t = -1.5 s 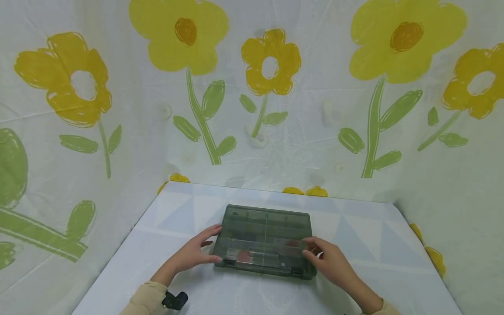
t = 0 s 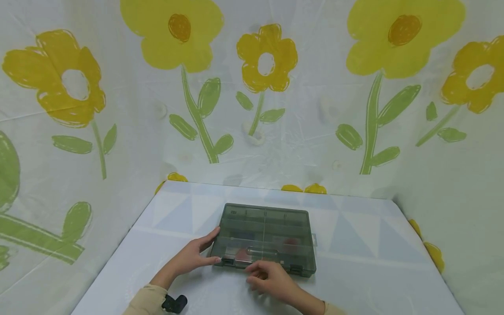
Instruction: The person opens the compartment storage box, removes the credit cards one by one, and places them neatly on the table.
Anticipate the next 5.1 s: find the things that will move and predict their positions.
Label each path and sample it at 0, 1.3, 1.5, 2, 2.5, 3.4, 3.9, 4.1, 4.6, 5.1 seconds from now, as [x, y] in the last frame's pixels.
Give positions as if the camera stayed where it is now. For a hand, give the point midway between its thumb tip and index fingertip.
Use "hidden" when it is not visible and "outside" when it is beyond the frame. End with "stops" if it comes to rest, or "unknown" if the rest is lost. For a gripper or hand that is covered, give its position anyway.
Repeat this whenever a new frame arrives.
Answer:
right hand: [244, 277] [223, 268] [223, 266] [220, 266] [220, 266] [220, 267] [220, 265] [219, 268] [220, 271] [224, 273]

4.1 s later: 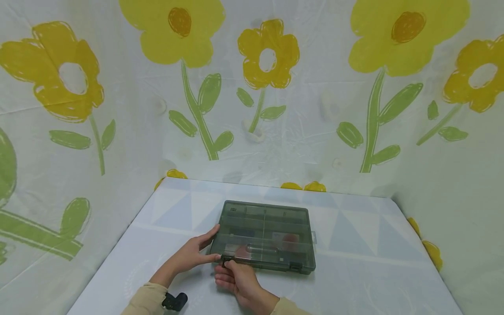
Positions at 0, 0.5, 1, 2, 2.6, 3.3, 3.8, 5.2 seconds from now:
right hand: [219, 265] [219, 268] [224, 271] [257, 273] [275, 273] [286, 271] [285, 274] [282, 284]

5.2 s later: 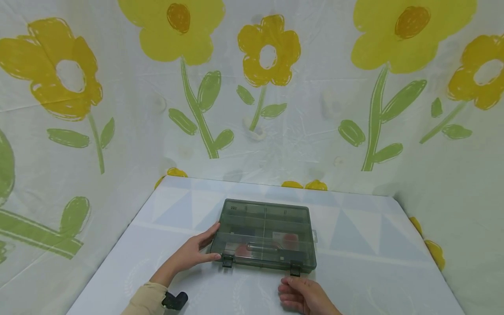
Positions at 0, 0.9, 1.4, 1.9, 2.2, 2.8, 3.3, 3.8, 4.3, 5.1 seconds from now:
translucent green compartment storage box: [265, 236] [264, 236] [265, 237] [264, 236] [263, 238] [263, 242] stops
left hand: [218, 240] [218, 240] [218, 242] [218, 242] [217, 243] [216, 248] [213, 246] [211, 240] [210, 229] [212, 203]
right hand: [282, 283] [312, 252] [310, 253] [308, 256] [308, 258] [309, 263] [310, 261] [313, 255] [316, 243] [321, 211]

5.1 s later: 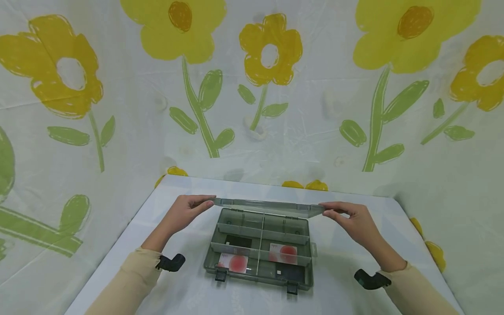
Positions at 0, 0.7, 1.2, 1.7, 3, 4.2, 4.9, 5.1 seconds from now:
left hand: [212, 203] [215, 179] [218, 178] [221, 186] [221, 200] [222, 208] unknown
right hand: [322, 211] [320, 189] [317, 184] [314, 189] [306, 206] [302, 216] stops

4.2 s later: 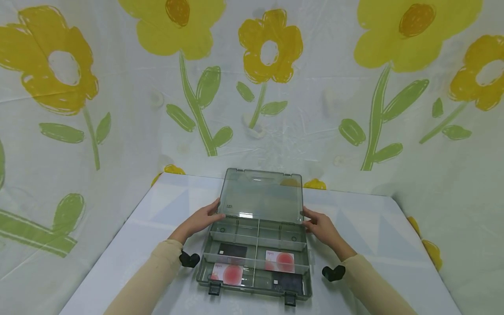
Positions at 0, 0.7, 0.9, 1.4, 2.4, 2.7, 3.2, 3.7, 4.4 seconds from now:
right hand: [301, 215] [301, 219] [302, 218] [301, 219] [306, 221] [307, 223] [302, 231] [295, 245] [287, 255]

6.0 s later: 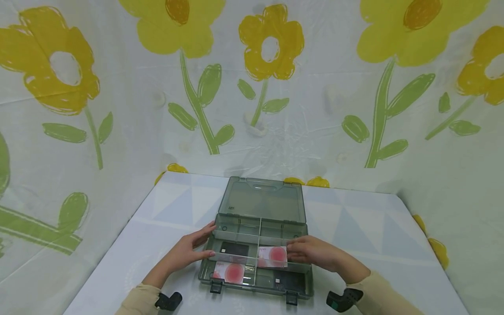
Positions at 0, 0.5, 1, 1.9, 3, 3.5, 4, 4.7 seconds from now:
white and red credit card: [272, 256] [271, 253] [270, 252] [269, 252] [277, 248] [288, 246] [299, 243] [322, 239]
right hand: [285, 249] [284, 242] [280, 241] [273, 246] [284, 244] [295, 240] [306, 237] [330, 234]

